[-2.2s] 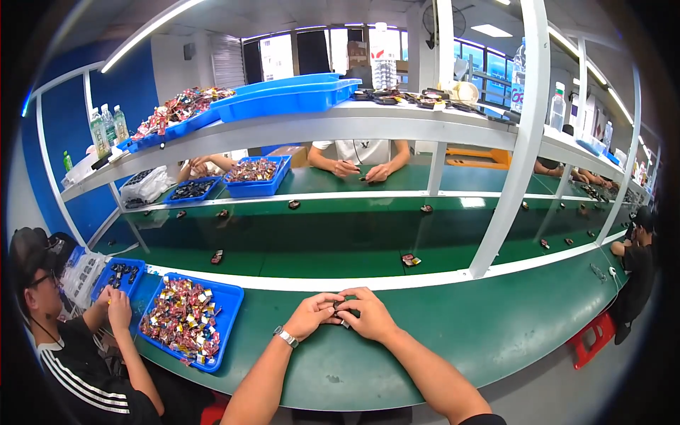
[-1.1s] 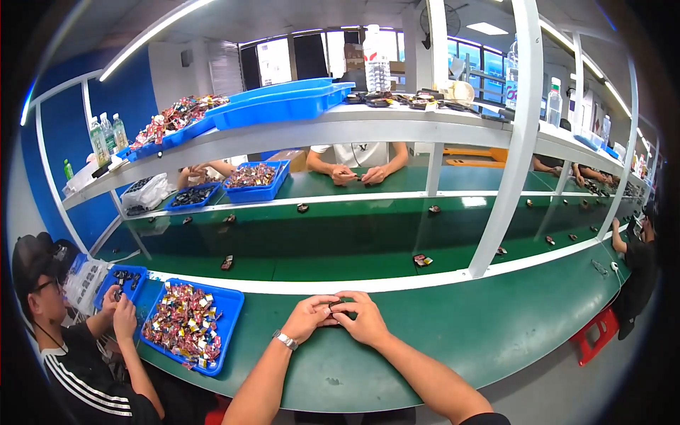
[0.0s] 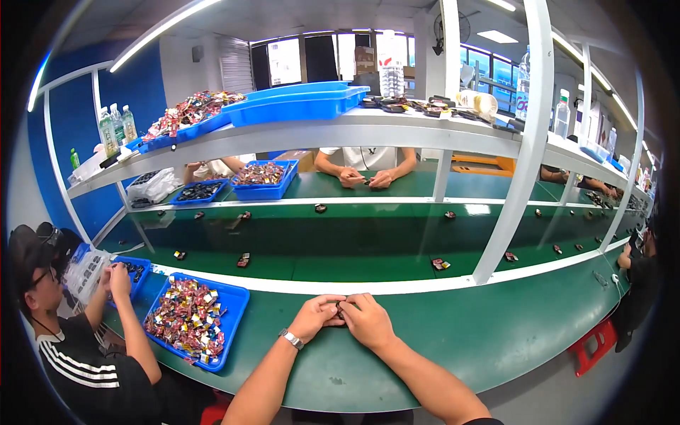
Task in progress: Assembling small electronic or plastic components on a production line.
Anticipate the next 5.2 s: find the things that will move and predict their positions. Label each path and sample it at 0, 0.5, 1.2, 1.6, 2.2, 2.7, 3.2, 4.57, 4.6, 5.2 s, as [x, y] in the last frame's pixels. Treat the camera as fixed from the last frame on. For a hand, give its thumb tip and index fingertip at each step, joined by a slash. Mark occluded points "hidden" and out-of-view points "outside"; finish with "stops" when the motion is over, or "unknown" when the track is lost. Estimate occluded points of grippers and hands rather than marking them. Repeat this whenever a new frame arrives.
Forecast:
small black housing with red circuit board: [340, 311] [341, 311] [340, 312] [339, 314] [381, 268] [401, 265] stops
small black housing with red circuit board: [243, 260] [243, 260] [243, 260] [243, 260] [243, 260] [226, 263] [285, 303] [325, 350] [325, 347] [332, 349]
left hand: [337, 307]/[343, 300] [339, 307]/[344, 300] [338, 303]/[342, 299] [337, 310]/[344, 300] [317, 298]/[319, 299] [292, 291]/[291, 290] [307, 287]/[307, 285] [336, 304]/[343, 288] [336, 305]/[343, 288] [338, 309]/[346, 293]
right hand: [346, 312]/[344, 306] [346, 311]/[346, 308] [345, 308]/[347, 301] [347, 304]/[349, 298] [377, 266]/[385, 260] [266, 270]/[284, 259] [344, 298]/[348, 279] [344, 310]/[342, 304] stops

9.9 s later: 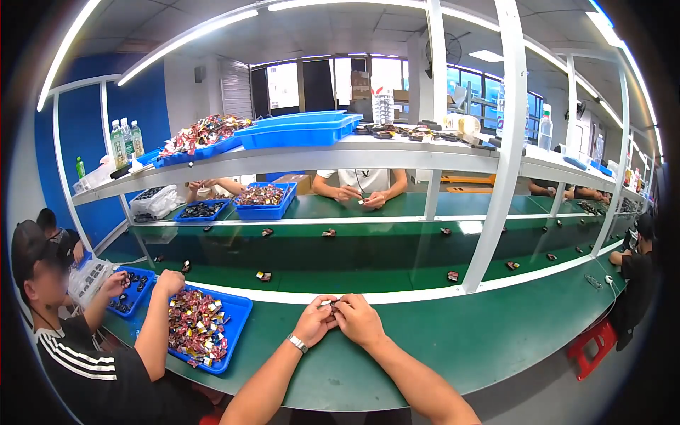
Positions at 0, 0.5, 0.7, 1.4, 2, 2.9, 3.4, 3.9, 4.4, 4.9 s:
small black housing with red circuit board: [335, 308] [335, 308] [335, 308] [342, 309] [402, 285] [406, 283] [412, 283] [405, 277] [418, 277] [418, 277]
small black housing with red circuit board: [263, 276] [263, 276] [263, 276] [263, 276] [287, 278] [324, 303] [331, 310] [322, 305] [327, 311] [331, 315]
left hand: [330, 307]/[333, 298] [332, 308]/[336, 301] [333, 308]/[337, 301] [338, 310]/[339, 301] [294, 285]/[278, 276] [327, 311]/[321, 288] [331, 309]/[333, 292] [325, 306]/[331, 295] [332, 309]/[338, 302] [334, 312]/[341, 305]
right hand: [338, 311]/[339, 307] [340, 310]/[341, 307] [339, 310]/[341, 306] [343, 306]/[344, 300] [407, 283]/[408, 284] [406, 291]/[407, 280] [367, 294]/[374, 283] [405, 278]/[415, 265] [344, 313]/[342, 306] [344, 320]/[344, 316]

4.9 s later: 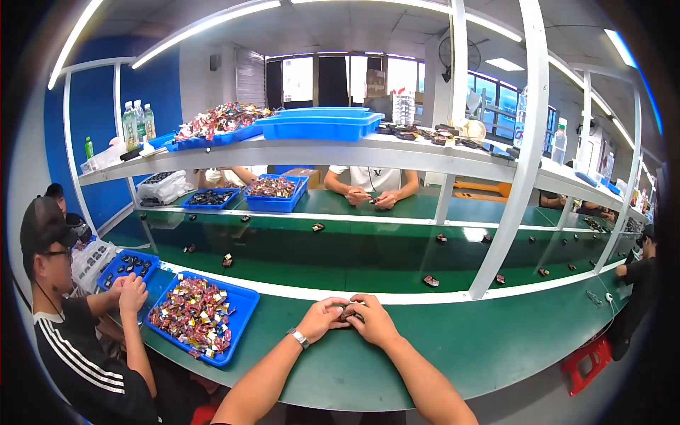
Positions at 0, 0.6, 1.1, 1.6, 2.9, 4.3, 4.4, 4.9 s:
small black housing with red circuit board: [346, 313] [348, 315] [350, 314] [352, 311] [346, 311] [357, 310] [359, 310] [395, 282]
left hand: [341, 309]/[347, 303] [343, 317]/[349, 306] [339, 312]/[344, 306] [341, 311]/[345, 304] [339, 309]/[343, 301] [344, 312]/[346, 306] [344, 312]/[346, 305] [328, 300]/[328, 292]
right hand: [351, 319]/[351, 314] [350, 321]/[350, 317] [347, 319]/[345, 315] [346, 318]/[343, 312] [350, 314]/[349, 309] [352, 308]/[354, 303] [352, 309]/[353, 303] [393, 276]/[399, 277]

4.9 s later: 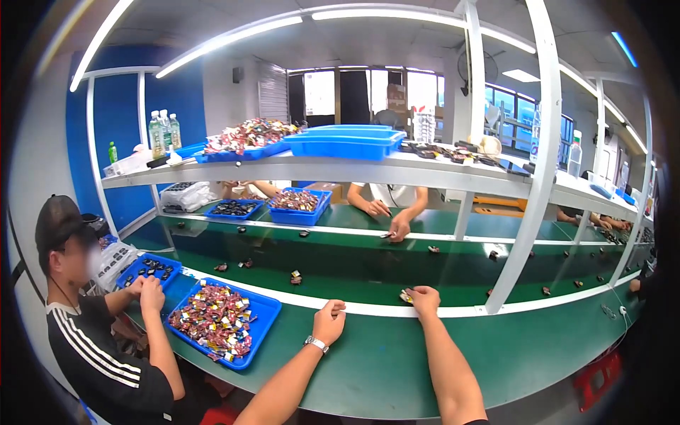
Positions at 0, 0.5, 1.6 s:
small black housing with red circuit board: [295, 277] [299, 279] [366, 316]
left hand: [344, 312]/[344, 305] [311, 288]/[291, 279] [362, 327]/[366, 319]
right hand: [408, 290]/[413, 291] [372, 326]/[373, 319] [369, 325]/[372, 321]

